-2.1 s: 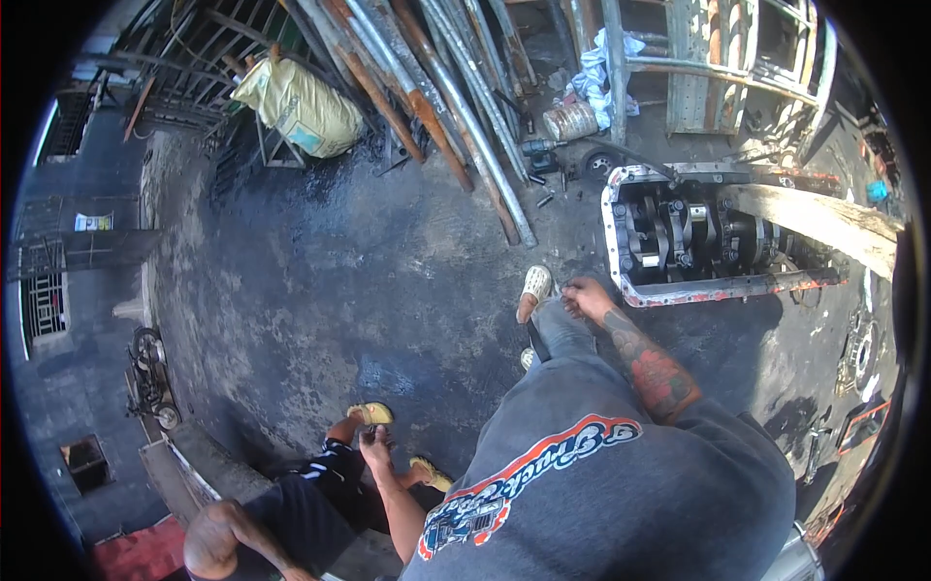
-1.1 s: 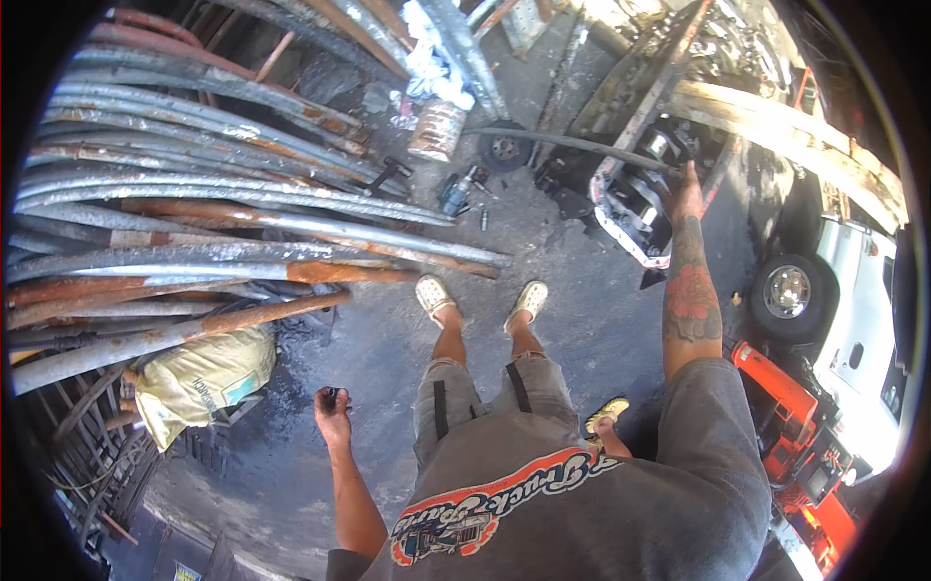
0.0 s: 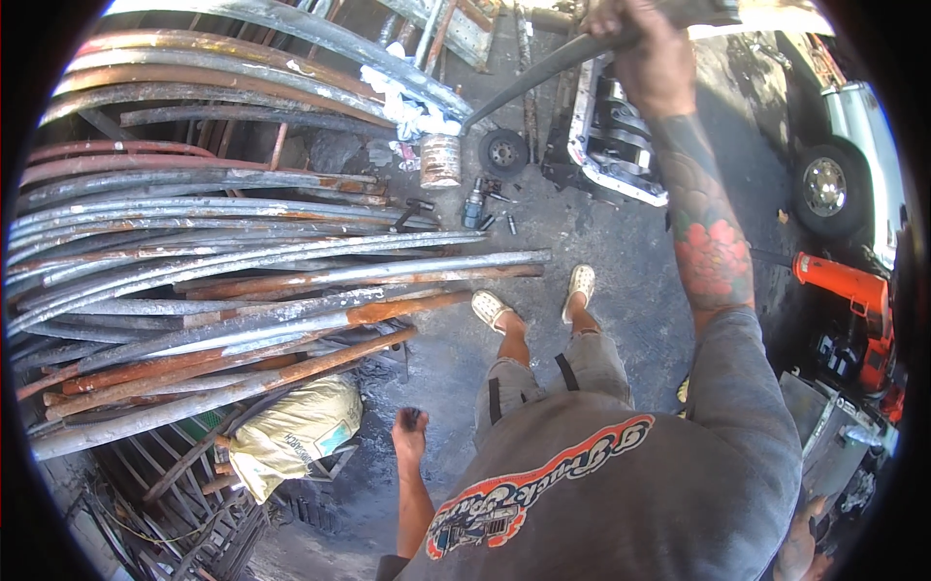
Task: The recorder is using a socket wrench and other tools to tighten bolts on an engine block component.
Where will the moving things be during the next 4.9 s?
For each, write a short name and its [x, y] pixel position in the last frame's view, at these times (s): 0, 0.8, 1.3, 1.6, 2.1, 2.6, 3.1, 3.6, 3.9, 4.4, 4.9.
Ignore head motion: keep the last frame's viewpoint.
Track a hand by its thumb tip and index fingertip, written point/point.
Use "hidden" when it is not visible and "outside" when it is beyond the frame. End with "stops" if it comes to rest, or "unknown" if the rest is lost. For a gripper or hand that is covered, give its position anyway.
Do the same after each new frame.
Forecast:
long steel breaker bar: [560, 62] [614, 349] [647, 351] [655, 365] [637, 323] [637, 308] [644, 302] [692, 270] [710, 263] [737, 256] [759, 232]
chrome socket: [410, 417] [719, 391] [736, 388] [725, 392] [696, 336] [662, 290] [698, 282] [641, 227] [640, 219] [637, 212] [645, 211]
left hand: [423, 418]/[415, 416] [722, 402]/[718, 363] [741, 392]/[738, 375] [729, 393]/[725, 384] [705, 337]/[693, 320] [668, 292]/[658, 282] [700, 294]/[694, 283] [634, 228]/[637, 231] [638, 212]/[638, 217] [631, 210]/[637, 214] [638, 209]/[647, 213]
right hand: outside [661, 408]/[659, 398] [706, 409]/[700, 392] [699, 408]/[694, 393] [663, 345]/[659, 334] [642, 305]/[639, 295] [665, 288]/[660, 273] [763, 296]/[766, 292] [796, 308]/[801, 303] [862, 306]/[862, 301] unknown

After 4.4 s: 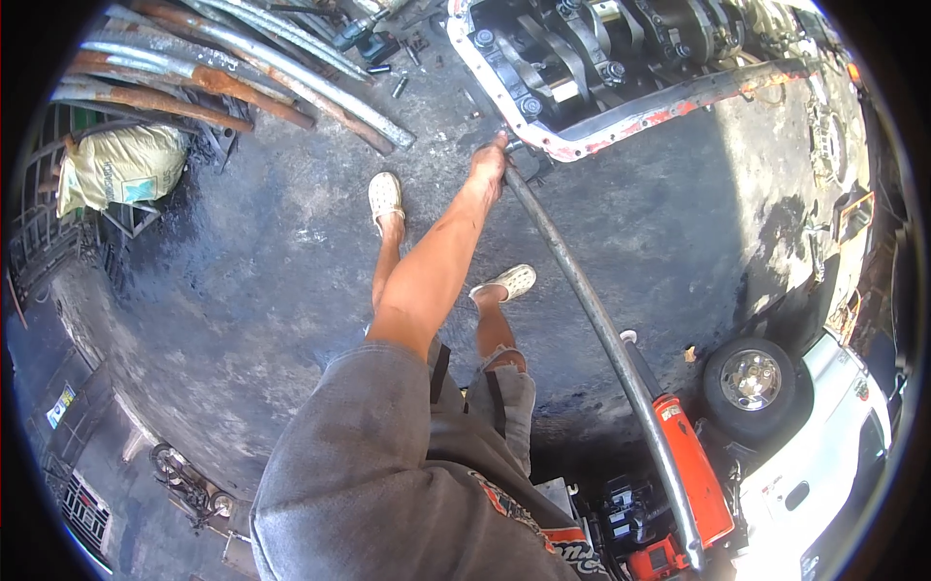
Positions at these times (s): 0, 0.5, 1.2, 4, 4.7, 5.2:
long steel breaker bar: [596, 312] [642, 307] [593, 317] [607, 234] [124, 324] [80, 202]
chrome socket: [512, 144] [522, 149] [528, 150] hidden hidden [47, 190]
left hand: [505, 134]/[511, 147] [513, 137]/[523, 154] [516, 142]/[520, 152] [395, 173]/[402, 178] unknown

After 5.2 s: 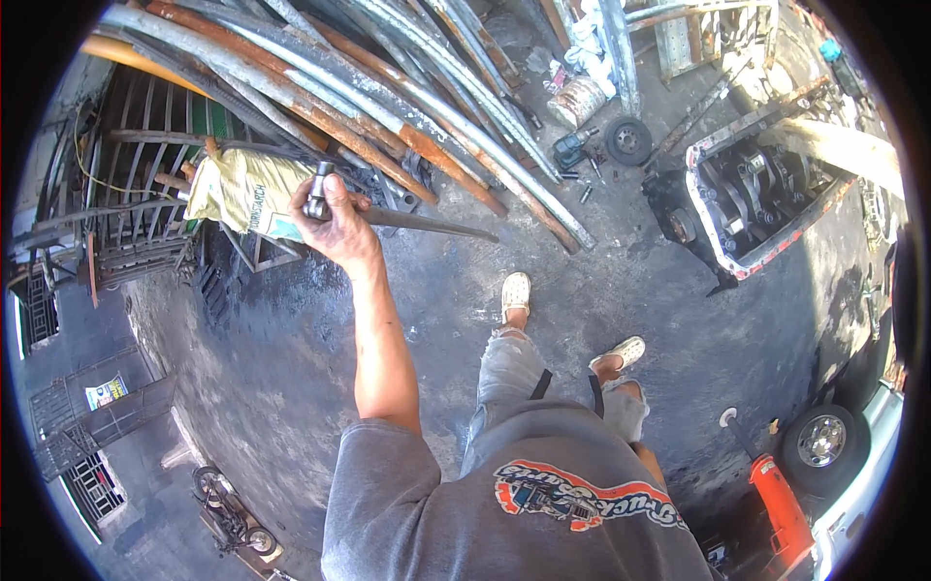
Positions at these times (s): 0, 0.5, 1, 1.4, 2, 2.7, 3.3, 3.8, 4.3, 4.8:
long steel breaker bar: [400, 219] [420, 149] [521, 174] [627, 214] [650, 259] [648, 231] [653, 220] [652, 217] [652, 218] [651, 234]
chrome socket: [323, 171] hidden hidden hidden hidden [694, 266] [696, 261] [698, 257] [700, 261] [703, 275]
left hand: [331, 183]/[314, 185] [328, 85]/[315, 96] [458, 23]/outside [693, 220]/[701, 206] [630, 259]/[648, 235] [612, 213]/[610, 199] [618, 197]/[617, 182] [613, 190]/[615, 178] [629, 176]/[620, 173] [617, 178]/[618, 159]
right hand: [624, 452]/[629, 438] [662, 359]/[656, 351] [631, 257]/[631, 248] [667, 281]/[709, 269] [643, 258]/[666, 261] [700, 270]/[699, 264] [703, 262]/[701, 260] [703, 263]/[701, 259] [705, 268]/[703, 263] [705, 279]/[703, 276]

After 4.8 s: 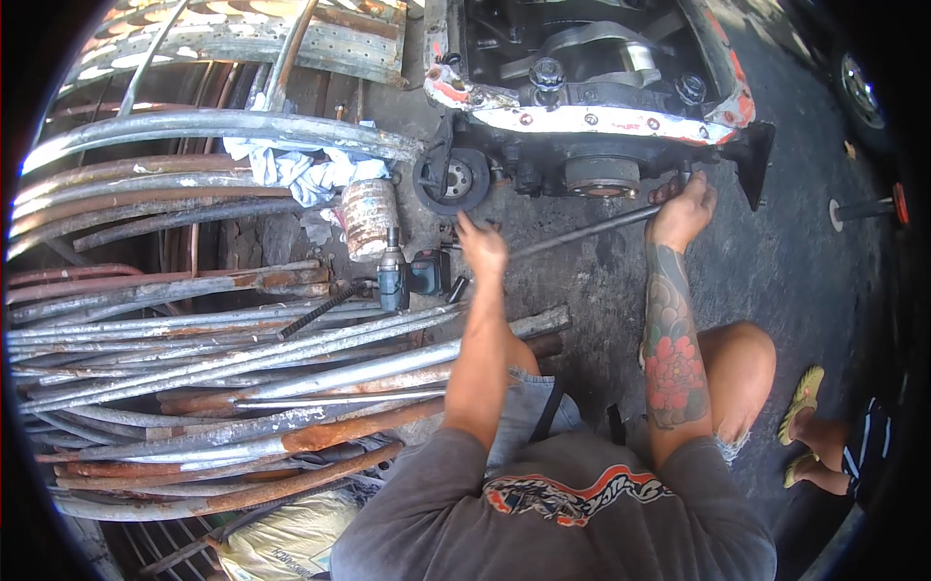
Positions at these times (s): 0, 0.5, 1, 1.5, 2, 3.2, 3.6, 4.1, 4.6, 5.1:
long steel breaker bar: [575, 235] [636, 238] [543, 259] [517, 224] [523, 229] [615, 263] [580, 252] [484, 247] [477, 233] [475, 225]
chrome socket: [685, 173] [687, 176] [629, 193] [624, 180] [630, 181] [641, 191] [618, 189] [590, 187] [565, 186] hidden
left hand: [463, 240]/[436, 222] [468, 255]/[471, 242] [462, 278]/[454, 283] [411, 246]/[403, 248] [425, 258]/[423, 254] [412, 288]/[417, 278] [431, 310]/[431, 301] [377, 279]/[383, 287] [367, 257]/[370, 272] [382, 225]/[383, 237]
right hand: [694, 174]/[686, 174] [667, 172]/[679, 175] [640, 185]/[633, 185] [631, 176]/[621, 175] [639, 177]/[630, 177] [632, 183]/[641, 187] [669, 195]/[663, 202] [589, 183]/[581, 185] [580, 177]/[569, 178] [588, 184]/[579, 185]

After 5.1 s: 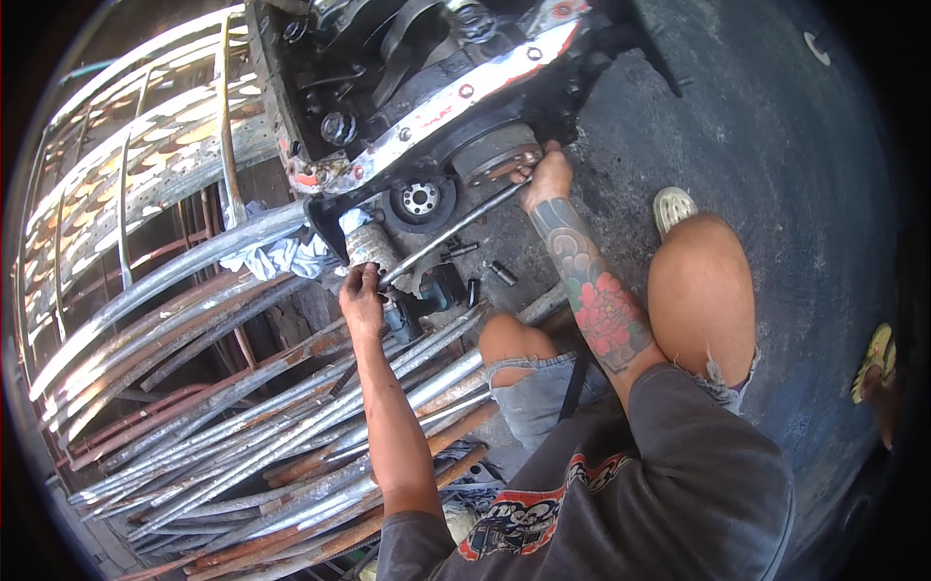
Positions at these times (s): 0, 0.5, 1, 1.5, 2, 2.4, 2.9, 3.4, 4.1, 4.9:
long steel breaker bar: [448, 232] [463, 221] [473, 232] [466, 227] [499, 218] [559, 202] [540, 210] [545, 237] [427, 246] [426, 235]
chrome socket: hidden hidden hidden hidden hidden hidden hidden [590, 174] [522, 152] hidden
left hand: [368, 265]/[376, 273] [228, 294]/[221, 282] [302, 267]/[295, 258] [335, 245]/[322, 229] [453, 241]/[442, 230] [548, 213]/[548, 212] [537, 240]/[531, 232] [516, 259]/[522, 251] [379, 313]/[352, 306] [347, 313]/[322, 307]
right hand: [548, 141]/[538, 146] [571, 133]/[557, 135] [564, 136]/[555, 137] [561, 133]/[555, 135] [560, 133]/[552, 130] [557, 132]/[560, 122] [554, 132]/[557, 117] [595, 166]/[597, 166] [527, 139]/[522, 149] [529, 131]/[522, 140]

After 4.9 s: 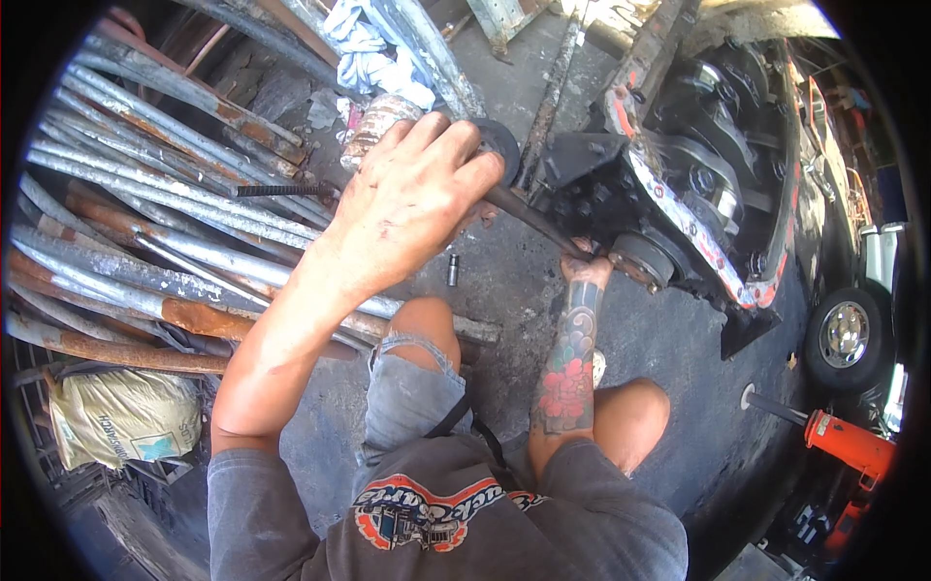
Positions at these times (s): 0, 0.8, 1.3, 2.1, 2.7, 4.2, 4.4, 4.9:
long steel breaker bar: [516, 208] [529, 168] [491, 172] [507, 210] [535, 234] [463, 189] [443, 175] [449, 149]
chrome socket: hidden hidden hidden [584, 238] [585, 240] [565, 219] [555, 206] [568, 213]
teal cordless impact wrench: [387, 210] [387, 210] [387, 210] [404, 214] [353, 214] [367, 218] stops
left hand: [472, 193]/[472, 161] [500, 102]/[507, 44] [465, 62]/[456, 18] [406, 210]/[380, 170] [320, 223]/[344, 190] [364, 181]/[364, 148] [340, 154]/[336, 127] unknown
right hand: [605, 235]/[598, 235] [598, 237]/[590, 226] [583, 237]/[580, 229] [597, 239]/[585, 234] [596, 244]/[578, 232] [564, 217]/[561, 221] [558, 207]/[553, 209] [574, 215]/[562, 211]

